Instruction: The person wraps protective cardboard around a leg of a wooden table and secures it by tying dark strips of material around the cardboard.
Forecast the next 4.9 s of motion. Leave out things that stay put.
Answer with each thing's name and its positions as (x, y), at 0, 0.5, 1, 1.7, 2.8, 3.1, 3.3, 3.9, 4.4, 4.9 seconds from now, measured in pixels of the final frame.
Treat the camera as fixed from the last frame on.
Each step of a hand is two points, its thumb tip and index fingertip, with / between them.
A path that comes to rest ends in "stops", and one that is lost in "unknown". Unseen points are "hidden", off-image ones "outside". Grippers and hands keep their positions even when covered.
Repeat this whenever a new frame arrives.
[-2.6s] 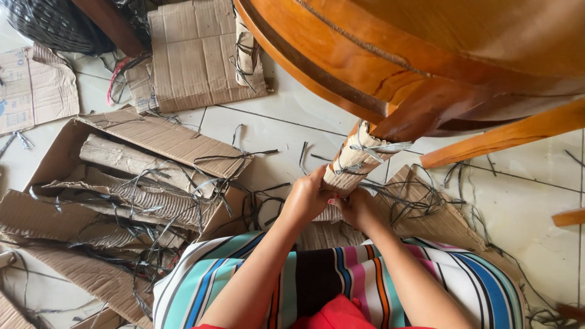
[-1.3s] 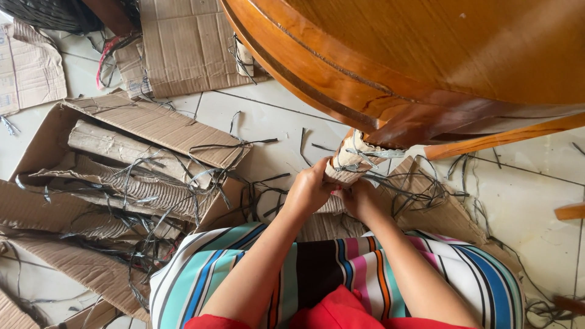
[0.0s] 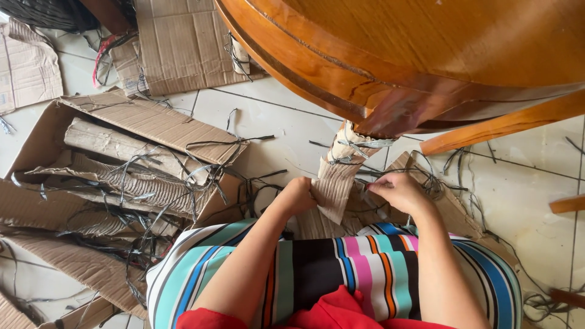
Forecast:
corrugated cardboard wrap: (340, 170) (341, 168) (341, 166) (343, 164) (340, 146) stops
dark plastic tying strip: (373, 185) (357, 194) (365, 177) (356, 192) (369, 156) (349, 146) (341, 145) (349, 177) (344, 184) (341, 182)
left hand: (314, 204)/(308, 198) (327, 216)/(309, 197) (323, 205)/(312, 197) (321, 208)/(311, 192) (311, 183)/(295, 146) (307, 153)/(321, 130) (310, 148)/(310, 147) (340, 176)/(335, 175) (350, 179)/(343, 177) (344, 183)/(343, 177)
right hand: (369, 185)/(376, 187) (354, 215)/(355, 202) (355, 181)/(371, 175) (347, 213)/(352, 195) (373, 149)/(369, 154) (374, 150)/(378, 163) (377, 149)/(384, 166) (359, 180)/(362, 179) (341, 188)/(342, 196) (342, 180)/(347, 178)

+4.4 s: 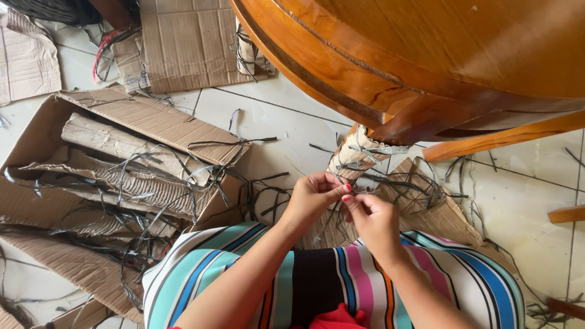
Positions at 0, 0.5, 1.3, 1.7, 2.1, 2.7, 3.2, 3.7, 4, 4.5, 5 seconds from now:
dark plastic tying strip: (348, 193) (345, 191) (345, 186) (339, 185) (334, 189) (342, 188) (355, 175) (362, 188) (363, 182) (359, 185) (357, 185)
left hand: (354, 188)/(347, 186) (348, 192)/(346, 185) (339, 184)/(343, 181) (341, 192)/(334, 175) (326, 183)/(336, 180) (312, 189)/(315, 189) (333, 184)/(345, 182) (356, 181)/(357, 181) (358, 186)/(357, 184) (359, 179)/(356, 179) (359, 181)/(358, 182)
right hand: (345, 197)/(346, 205) (346, 189)/(350, 187) (354, 185)/(359, 184) (351, 190)/(358, 188) (345, 191)/(353, 188) (355, 187)/(360, 191) (366, 172)/(369, 177) (374, 192)/(371, 199) (368, 162)/(371, 172) (362, 193)/(358, 201) (359, 193)/(355, 186)

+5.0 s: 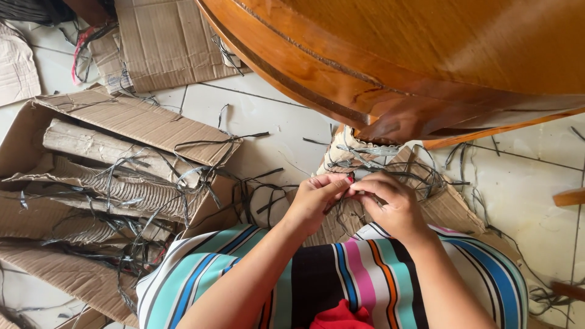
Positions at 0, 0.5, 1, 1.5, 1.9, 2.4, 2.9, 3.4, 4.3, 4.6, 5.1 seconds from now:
dark plastic tying strip: (352, 184) (359, 181) (363, 178) (347, 174) (344, 174) (346, 173) (347, 174) (344, 175) hidden hidden hidden
dark plastic tying strip: hidden hidden hidden hidden hidden hidden hidden hidden (258, 187) (258, 198) (309, 208)
left hand: (354, 179)/(354, 180) (356, 183)/(355, 179) (356, 182)/(358, 183) (358, 184)/(358, 181) (348, 184)/(352, 180) (340, 183)/(347, 175) (350, 182)/(349, 178) (343, 186)/(348, 189) (342, 297)/(343, 262) (353, 289)/(341, 265) (320, 271)/(320, 250)
right hand: (354, 192)/(349, 185) (372, 179)/(367, 179) (383, 172)/(378, 171) (355, 180)/(358, 177) (353, 180)/(351, 177) (352, 180)/(350, 178) (354, 181)/(352, 183) (349, 178)/(351, 180) (290, 211)/(288, 210) (281, 202)/(264, 199) (318, 210)/(325, 213)

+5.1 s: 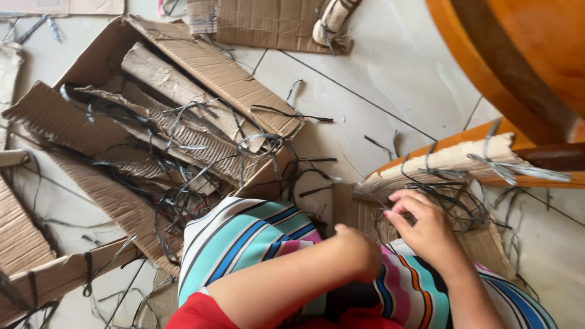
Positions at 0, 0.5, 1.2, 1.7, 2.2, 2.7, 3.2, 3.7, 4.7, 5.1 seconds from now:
dark plastic tying strip: (384, 210) (497, 182) (397, 172) (406, 199) (402, 200) (398, 197) (398, 192) (403, 191) (404, 187) (409, 188)
left hand: (374, 274)/(370, 253) (378, 176)/(377, 145) (372, 175)/(370, 175) (394, 193)/(388, 191) (404, 194)/(399, 192) (400, 198)/(396, 188) (393, 188)/(388, 194) (406, 185)/(405, 183) (387, 196)/(391, 197) (399, 207)/(407, 198)
right hand: (390, 215)/(396, 219) (518, 188)/(516, 184) (423, 194)/(428, 206) (414, 210)/(407, 209) (394, 205)/(391, 210) (402, 197)/(404, 193) (399, 194)/(400, 188) (402, 193)/(403, 194) (415, 183)/(416, 186) (414, 185)/(415, 185)

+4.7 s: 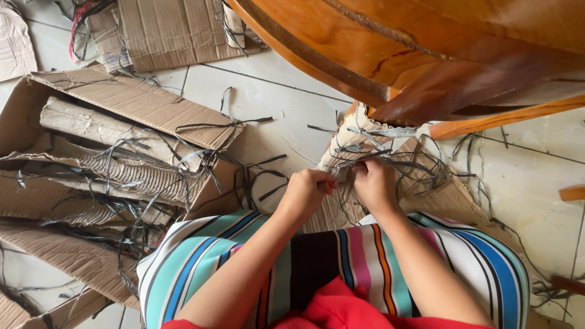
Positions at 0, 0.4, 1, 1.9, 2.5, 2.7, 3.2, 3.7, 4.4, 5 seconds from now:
left hand: (330, 184)/(335, 184) (343, 192)/(349, 181) (341, 186)/(347, 173) (354, 169)/(349, 171) (348, 172)/(345, 171) (347, 173)/(345, 172) (347, 173)/(345, 172) (347, 172)/(343, 172) (342, 174)/(341, 172) (340, 173)/(338, 170)
right hand: (357, 163)/(359, 166) (355, 166)/(357, 165) (356, 174)/(353, 171) (358, 168)/(353, 166) (349, 182)/(345, 186) (350, 176)/(348, 177) (350, 168)/(352, 165) (349, 172)/(356, 160) (339, 171)/(343, 167) (341, 171)/(346, 167)

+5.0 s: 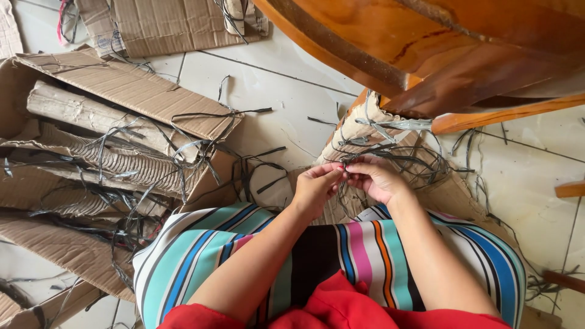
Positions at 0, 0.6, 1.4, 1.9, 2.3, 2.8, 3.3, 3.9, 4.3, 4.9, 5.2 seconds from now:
dark plastic tying strip: (345, 169) (347, 169) (350, 157) (338, 154) (338, 154) hidden hidden hidden hidden hidden hidden
dark plastic tying strip: (267, 164) (267, 164) (267, 164) (267, 164) (270, 161) (335, 209) (323, 211) (351, 207) (446, 166) (381, 160) (347, 163)
left hand: (342, 169)/(340, 166) (344, 165)/(345, 167) (338, 168)/(341, 174) (328, 259)/(323, 249) (323, 263)/(317, 252) (331, 247)/(335, 197) (321, 213)/(324, 210) (313, 193)/(314, 187) (272, 148)/(269, 167) (306, 170)/(314, 137) (318, 162)/(321, 165)
right hand: (343, 167)/(348, 163) (350, 172)/(351, 170) (364, 155)/(364, 158) (328, 199)/(328, 202) (281, 170)/(284, 168) (353, 226)/(350, 219) (374, 237)/(373, 237) (391, 228)/(387, 224) (457, 173)/(453, 167) (385, 155)/(385, 161) (379, 157)/(378, 164)

